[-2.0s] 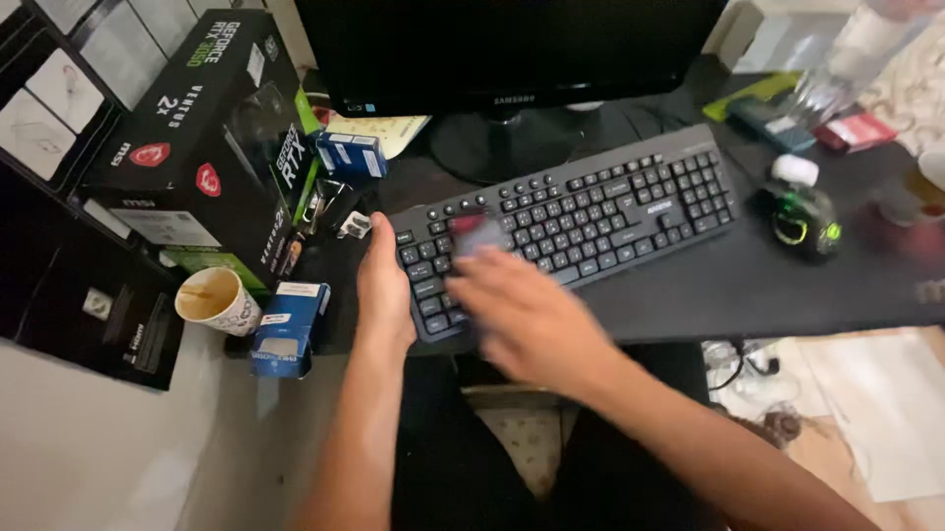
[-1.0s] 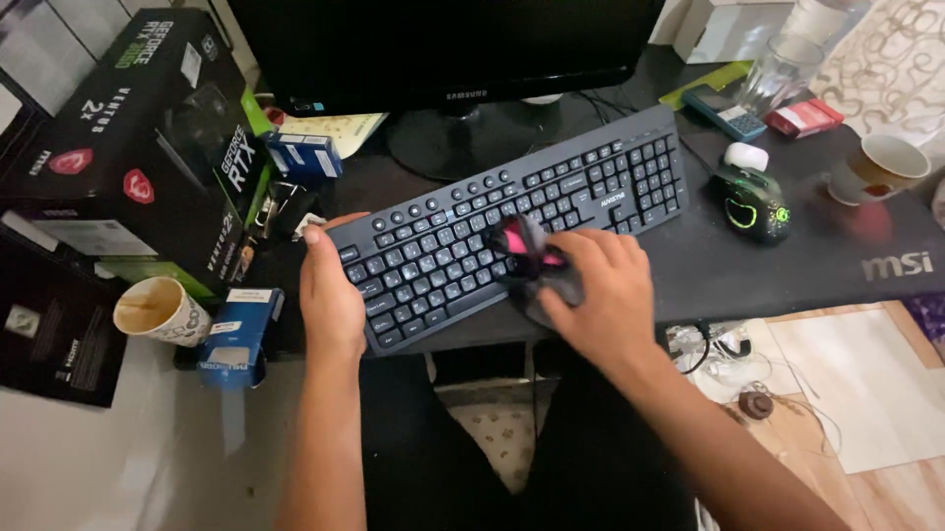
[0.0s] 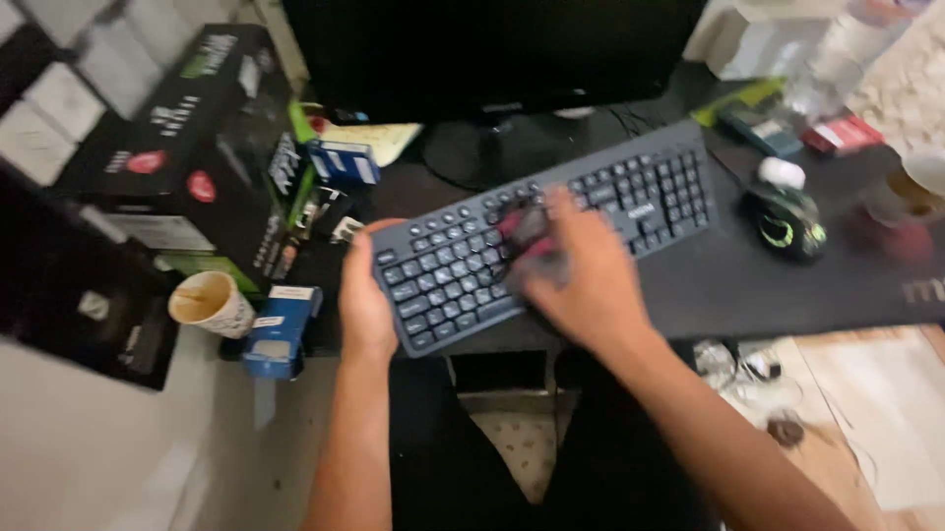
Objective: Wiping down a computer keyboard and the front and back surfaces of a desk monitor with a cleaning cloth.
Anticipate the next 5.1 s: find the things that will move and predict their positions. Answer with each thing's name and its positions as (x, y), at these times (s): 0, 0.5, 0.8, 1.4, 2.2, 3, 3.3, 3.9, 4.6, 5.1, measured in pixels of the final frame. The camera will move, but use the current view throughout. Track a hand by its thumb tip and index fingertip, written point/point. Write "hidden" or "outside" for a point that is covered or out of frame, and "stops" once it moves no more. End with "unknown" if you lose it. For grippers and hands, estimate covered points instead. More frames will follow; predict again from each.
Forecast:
grey and pink cleaning cloth: (534, 248) (544, 255) (506, 272) (488, 293) (410, 280) (650, 187) (533, 310) (553, 317) (611, 308) (573, 293)
left hand: (357, 236)/(399, 227) (369, 248)/(401, 230) (357, 240)/(393, 224) (360, 235)/(400, 218) (371, 252)/(402, 214) stops
right hand: (524, 278)/(530, 212) (530, 263)/(539, 229) (515, 287)/(511, 230) (512, 281)/(498, 235) (426, 297)/(387, 260) (641, 191)/(653, 145) (541, 337)/(519, 290) (534, 337)/(535, 297) (608, 293)/(626, 258) (573, 292)/(573, 253)

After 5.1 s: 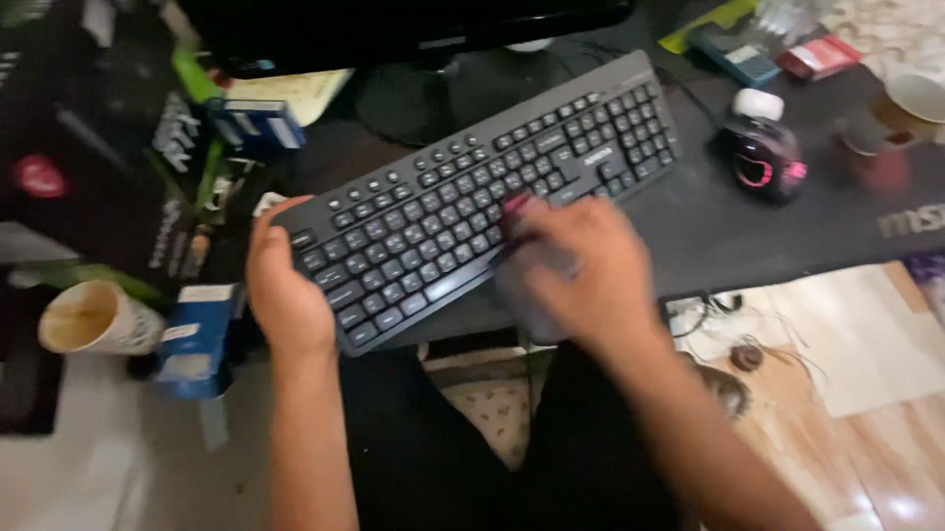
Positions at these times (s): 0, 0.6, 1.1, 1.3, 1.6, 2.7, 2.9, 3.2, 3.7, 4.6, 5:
dark grey computer keyboard: (481, 204) (475, 202) (475, 201) (471, 205) (456, 218) (461, 205) (469, 206) (468, 203) (463, 203) (463, 199) (466, 196)
grey and pink cleaning cloth: (529, 263) (605, 214) (626, 143) (670, 135) (669, 164) (490, 247) (456, 225) (444, 230) (290, 292) (355, 339) (385, 351)
left hand: (274, 234)/(310, 205) (276, 234)/(304, 202) (279, 231)/(309, 202) (269, 231)/(299, 205) (252, 241)/(283, 214) (251, 252)/(283, 219) (255, 257)/(287, 222) (253, 260)/(288, 220) (250, 262)/(284, 223) (242, 259)/(276, 223) (240, 254)/(276, 222)
right hand: (528, 261)/(525, 217) (599, 203)/(601, 161) (632, 131)/(621, 90) (674, 129)/(669, 74) (681, 171)/(663, 126) (509, 263)/(478, 242) (479, 216)/(456, 190) (448, 234)/(428, 189) (343, 318)/(282, 293) (408, 374)/(352, 359) (413, 373)/(370, 351)

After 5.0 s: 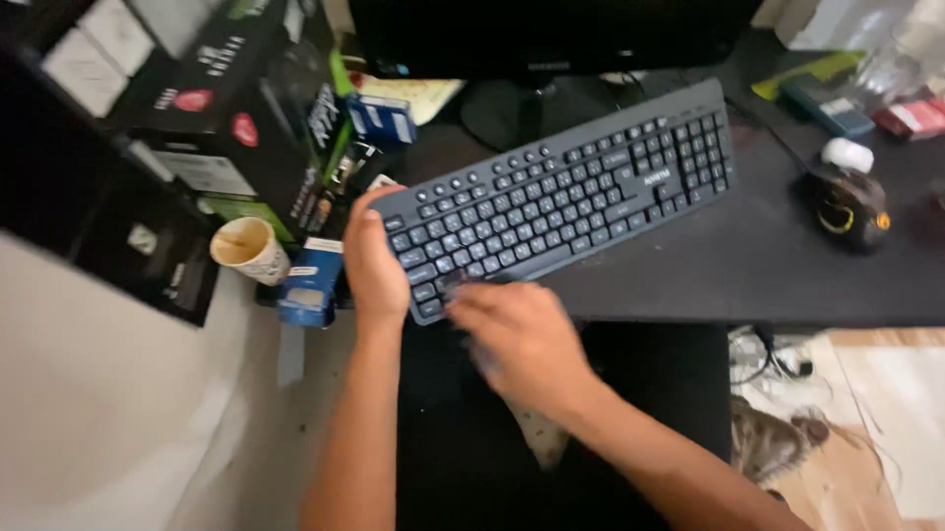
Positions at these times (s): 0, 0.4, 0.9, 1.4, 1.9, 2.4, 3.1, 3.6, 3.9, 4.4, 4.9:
dark grey computer keyboard: (558, 201) (557, 206) (558, 206) (556, 211) (555, 210) (536, 200) (541, 201) (545, 194) (547, 195) (543, 200) (539, 199)
grey and pink cleaning cloth: (467, 316) (484, 297) (519, 265) (563, 264) (589, 232) (677, 163) (654, 163) (568, 191) (590, 197) (732, 215) (708, 177)
right hand: (484, 341)/(457, 311) (515, 307)/(500, 270) (531, 273)/(520, 222) (576, 276)/(559, 223) (593, 245)/(585, 193) (670, 166)/(683, 117) (657, 178)/(662, 124) (582, 202)/(573, 147) (605, 204)/(588, 162) (719, 220)/(736, 183) (712, 188)/(711, 141)

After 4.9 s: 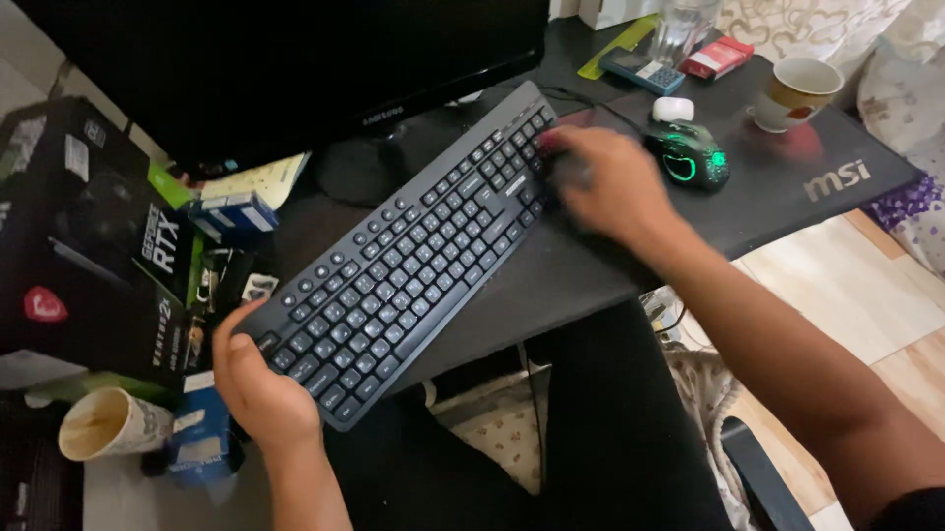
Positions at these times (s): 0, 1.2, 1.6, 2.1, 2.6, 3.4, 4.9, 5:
grey and pink cleaning cloth: (561, 173) (601, 186) (589, 219) (562, 221) (544, 210) (504, 242) (410, 332) (446, 298)
right hand: (569, 182)/(549, 140) (603, 179)/(592, 140) (597, 217)/(568, 180) (568, 211)/(560, 170) (553, 202)/(544, 155) (510, 235)/(483, 182) (413, 324)/(388, 273) (454, 281)/(446, 227)

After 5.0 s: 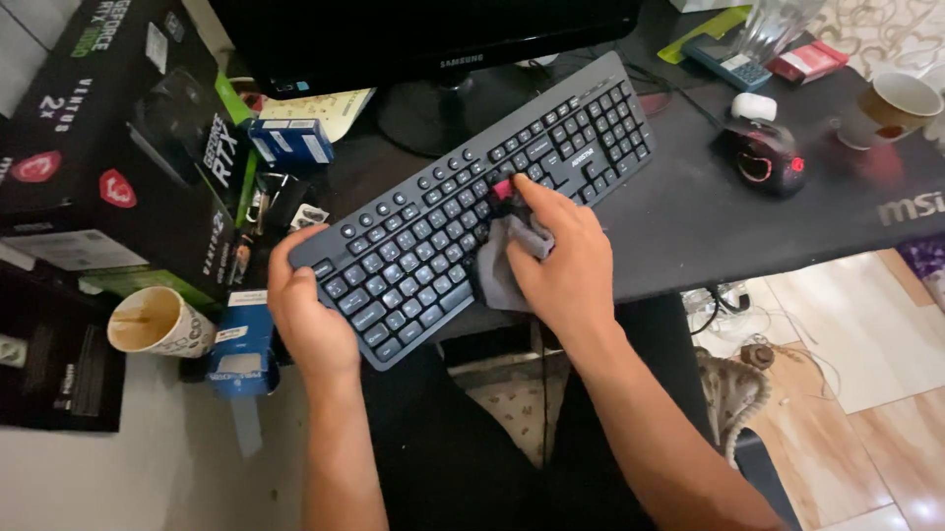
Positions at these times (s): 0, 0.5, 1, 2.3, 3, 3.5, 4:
grey and pink cleaning cloth: (506, 252) (485, 276) (399, 376) (566, 222) (629, 122) (648, 149) (586, 213)
right hand: (517, 236)/(521, 179) (490, 268)/(476, 212) (406, 389)/(375, 328) (568, 209)/(552, 167) (634, 114)/(632, 63) (654, 135)/(654, 85) (607, 227)/(586, 171)

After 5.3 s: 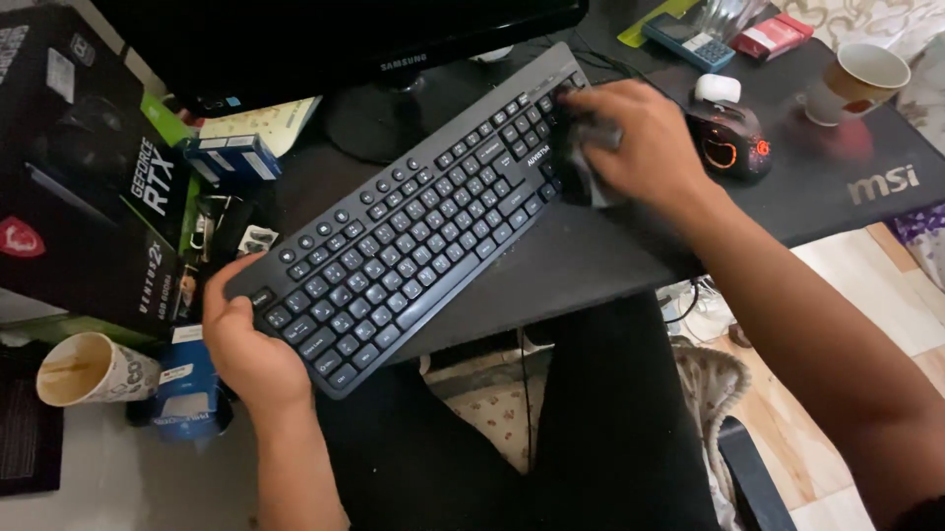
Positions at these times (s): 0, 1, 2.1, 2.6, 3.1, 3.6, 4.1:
grey and pink cleaning cloth: (583, 152) (394, 313) (291, 356) (497, 187) (445, 225) (437, 235) (354, 303)
left hand: (234, 299)/(259, 258) (233, 301)/(258, 258) (216, 297)/(258, 259) (215, 293)/(259, 257) (241, 311)/(258, 260) (239, 308)/(257, 257) (227, 304)/(260, 262)
right hand: (590, 143)/(578, 94) (403, 308)/(367, 250) (311, 356)/(243, 323) (489, 163)/(483, 123) (445, 213)/(420, 175) (439, 217)/(416, 174) (356, 291)/(315, 256)

